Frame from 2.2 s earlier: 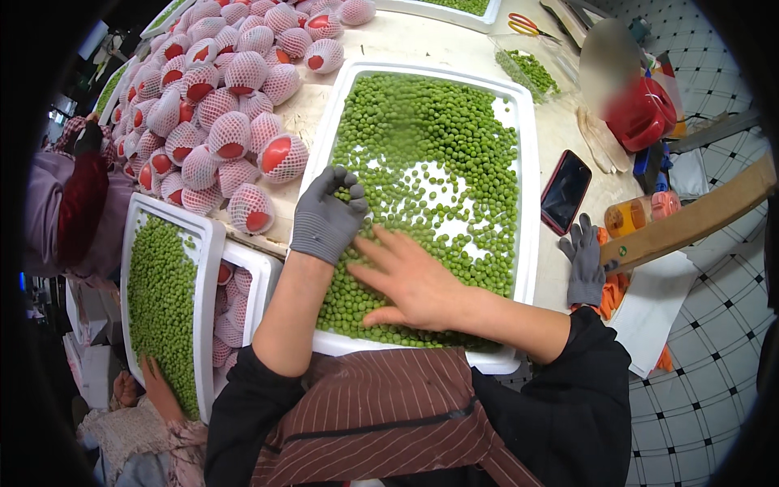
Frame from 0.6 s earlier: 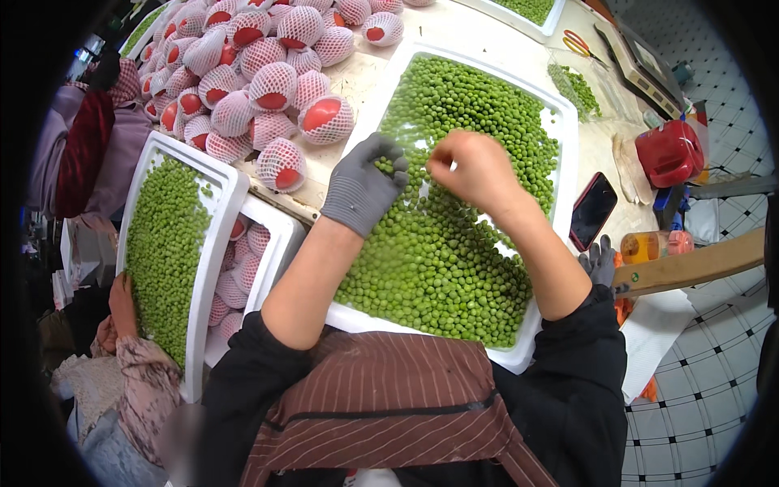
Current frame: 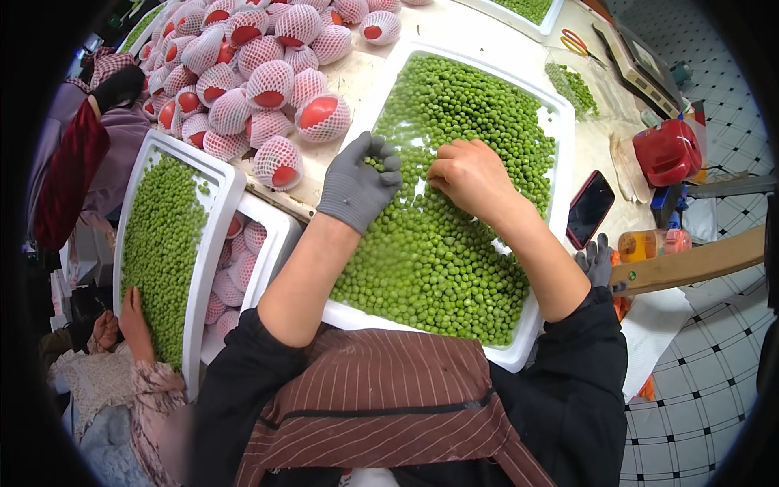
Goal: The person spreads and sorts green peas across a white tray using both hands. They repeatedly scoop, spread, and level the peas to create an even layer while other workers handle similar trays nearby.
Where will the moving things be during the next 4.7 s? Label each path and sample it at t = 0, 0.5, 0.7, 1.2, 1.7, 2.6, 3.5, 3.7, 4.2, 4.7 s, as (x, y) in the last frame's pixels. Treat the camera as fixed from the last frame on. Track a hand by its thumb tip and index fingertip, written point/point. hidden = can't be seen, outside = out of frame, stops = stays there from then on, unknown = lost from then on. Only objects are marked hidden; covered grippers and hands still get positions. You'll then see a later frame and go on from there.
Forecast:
handful of green peas: (375, 162) (400, 168) (374, 163) (379, 166) (397, 170) (375, 164) (387, 171) (387, 172) (418, 187) (432, 200)
left hand: (368, 131)/(377, 143) (388, 132)/(408, 142) (368, 130)/(378, 142) (373, 133)/(382, 144) (394, 137)/(409, 147) (366, 133)/(376, 141) (383, 140)/(395, 148) (382, 140)/(395, 149) (414, 153)/(432, 168) (430, 168)/(447, 182)
right hand: (437, 179)/(439, 178) (426, 151)/(426, 146) (447, 177)/(444, 173) (446, 194)/(447, 185) (452, 176)/(454, 164) (439, 160)/(439, 153) (456, 234)/(488, 189) (470, 221)/(491, 191) (491, 190)/(495, 188) (489, 190)/(492, 187)

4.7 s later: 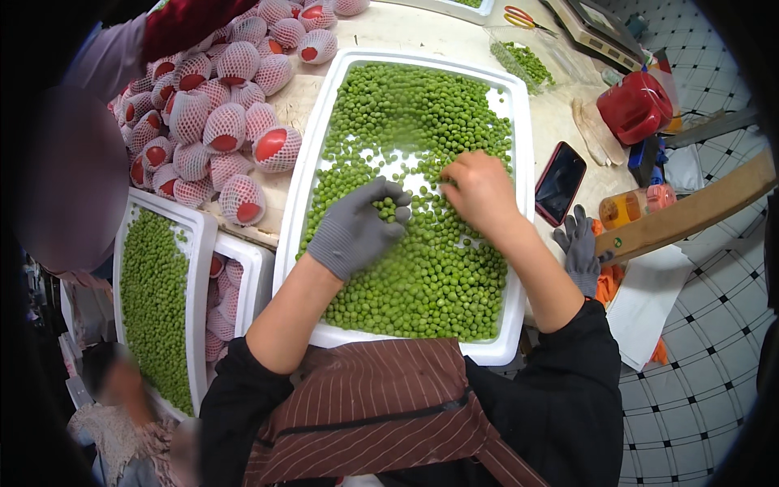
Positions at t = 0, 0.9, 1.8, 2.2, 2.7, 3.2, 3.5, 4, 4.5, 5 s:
handful of green peas: (385, 208) (388, 204) (376, 202) (384, 201) (383, 194) (357, 199) (348, 194) (436, 126) (506, 81) (553, 56)
left hand: (376, 178)/(396, 188) (376, 171)/(402, 180) (373, 175)/(380, 184) (377, 172)/(390, 172) (380, 171)/(389, 168) (351, 174)/(362, 169) (343, 168)/(352, 163) (429, 175)/(420, 162) (416, 169)/(413, 157) (324, 147)/(340, 160)
right hand: (445, 185)/(448, 182) (418, 180)/(418, 174) (440, 164)/(442, 166) (394, 187)/(396, 181) (409, 171)/(413, 164) (393, 169)/(399, 165) (385, 172)/(390, 164) (390, 156)/(366, 154) (385, 161)/(367, 165) (567, 42)/(548, 35)

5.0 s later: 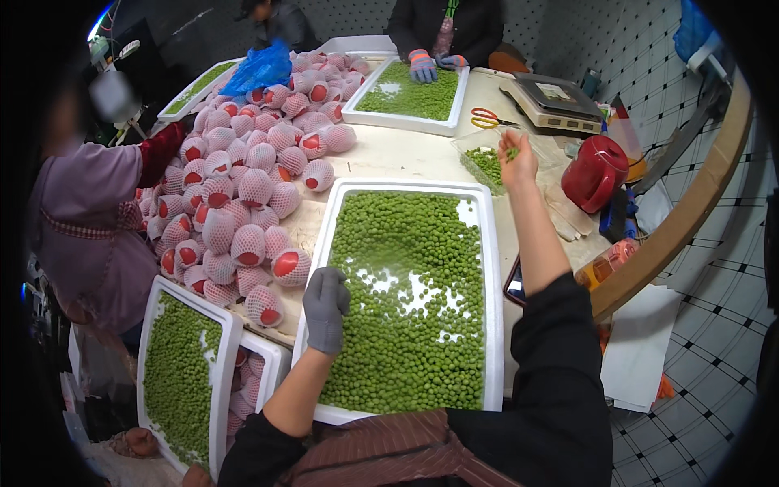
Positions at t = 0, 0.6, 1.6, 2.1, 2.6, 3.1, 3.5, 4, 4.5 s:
handful of green peas: hidden hidden hidden hidden hidden (402, 319) (373, 313) (393, 319) (368, 312)
layer of loose green peas: (405, 298) (405, 298) (405, 298) (405, 298) (405, 298) (405, 298) (405, 315) (415, 315) (403, 313)
left hand: (328, 269)/(340, 278) (362, 284)/(362, 285) (376, 296)/(374, 291) (383, 290)/(404, 296) (373, 293)/(383, 302) (387, 299)/(410, 306) (368, 290)/(377, 302) (385, 300)/(406, 305) (364, 289)/(373, 298)
right hand: (520, 136)/(504, 135) (466, 224)/(464, 214) (448, 258)/(450, 255) (425, 283)/(429, 278) (471, 270)/(473, 266) (430, 293)/(432, 283) (467, 323)/(467, 313) (453, 332)/(459, 332) (438, 328)/(444, 303)

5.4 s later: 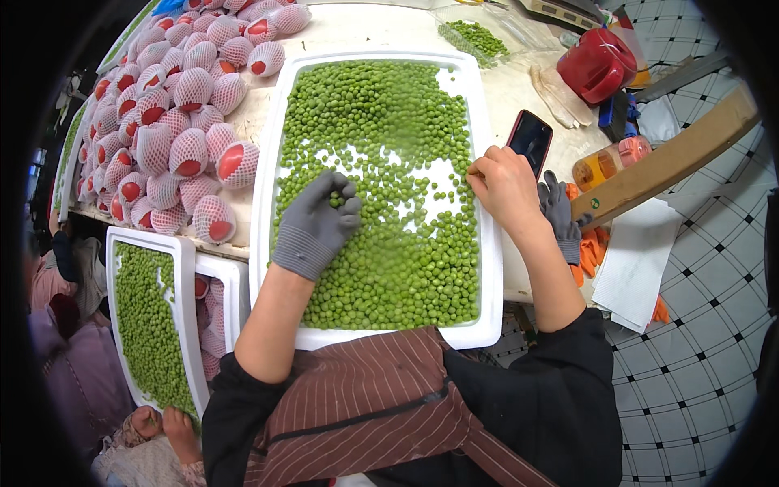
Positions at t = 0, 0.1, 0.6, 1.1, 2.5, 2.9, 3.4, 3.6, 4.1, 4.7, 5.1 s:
handful of green peas: (336, 198) (348, 203) (372, 221) (379, 223) (331, 207) (350, 210) (288, 198) (293, 201) (294, 201) (282, 197) (274, 201)
layer of loose green peas: (380, 195) (380, 195) (380, 195) (380, 195) (380, 195) (380, 195) (367, 196) (366, 198) (362, 205) stops
left hand: (324, 172)/(341, 180) (335, 175)/(359, 182) (369, 193)/(384, 203) (373, 194)/(397, 200) (321, 182)/(336, 187) (334, 185)/(361, 179) (274, 176)/(287, 174) (278, 180)/(290, 178) (283, 180)/(295, 176) (268, 176)/(280, 176) (259, 178)/(269, 179)
right hand: (473, 177)/(475, 174) (468, 175)/(470, 172) (477, 176)/(478, 174) (469, 184)/(467, 178) (410, 175)/(411, 174) (372, 198)/(373, 193) (388, 234)/(385, 214) (422, 255)/(420, 245) (380, 166)/(380, 161) (345, 170)/(332, 160) (375, 203)/(366, 199)

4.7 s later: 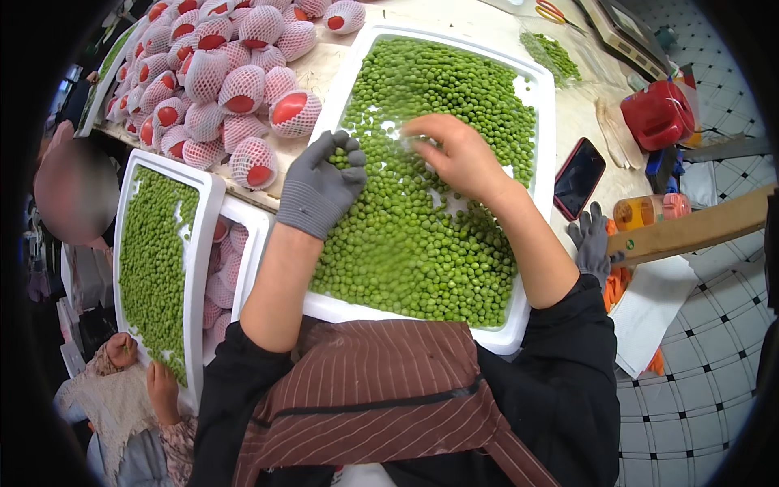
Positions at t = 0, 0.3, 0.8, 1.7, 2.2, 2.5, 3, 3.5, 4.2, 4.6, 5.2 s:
handful of green peas: (340, 157) (328, 159) (368, 165) (319, 157) (314, 156) (314, 156) (313, 158) (317, 159) (368, 176) (368, 174) (335, 160)
left hand: (330, 131)/(343, 135) (318, 132)/(329, 135) (353, 133)/(379, 130) (310, 133)/(319, 133) (309, 132)/(315, 132) (308, 132)/(314, 135) (306, 135)/(313, 136) (312, 135)/(319, 135) (364, 149)/(378, 154) (365, 147)/(376, 153) (324, 132)/(336, 136)
right hand: (412, 148)/(401, 134) (434, 189)/(424, 182) (400, 164)/(400, 152) (469, 252)/(456, 237) (511, 191)/(507, 181) (470, 180)/(472, 165) (477, 187)/(480, 178) (463, 180)/(470, 175) (456, 146)/(457, 144) (456, 161)/(460, 163) (444, 160)/(449, 156)

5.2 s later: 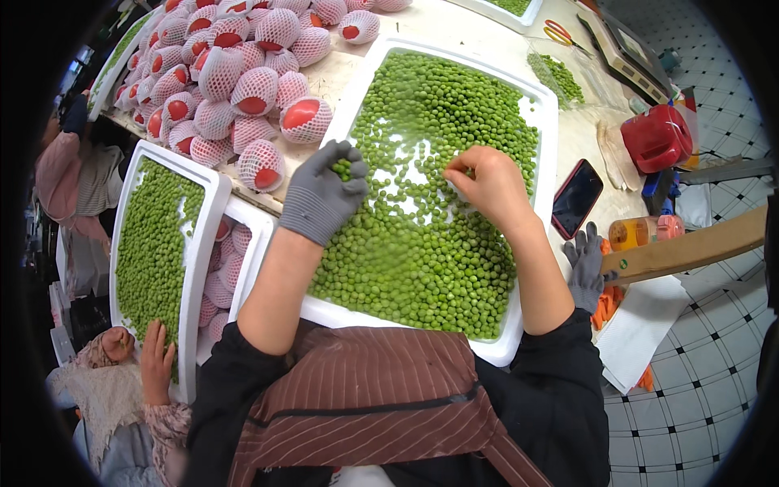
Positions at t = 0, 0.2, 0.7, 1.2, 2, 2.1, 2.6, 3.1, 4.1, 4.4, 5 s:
handful of green peas: (342, 169) (327, 167) (362, 177) (306, 164) (311, 165) (312, 165) (312, 166) (313, 166) (310, 165) (310, 167) (393, 204)
layer of loose green peas: (426, 195) (426, 195) (426, 195) (415, 232) (412, 197) (406, 196) (410, 191) (414, 193) (430, 185) (424, 198) (424, 198)
left hand: (334, 141)/(345, 146) (318, 141)/(328, 144) (349, 144)/(373, 147) (297, 141)/(303, 143) (300, 140)/(308, 144) (305, 141)/(310, 143) (302, 141)/(306, 144) (300, 140)/(309, 144) (298, 141)/(307, 144) (298, 143)/(307, 146) (378, 170)/(408, 176)
right hand: (448, 175)/(453, 172) (449, 183)/(455, 178) (427, 171)/(434, 166) (370, 197)/(356, 176) (426, 170)/(424, 143) (405, 205)/(403, 166) (395, 158)/(393, 126) (423, 181)/(418, 145) (351, 256)/(352, 194) (425, 183)/(427, 169) (415, 192)/(420, 187)

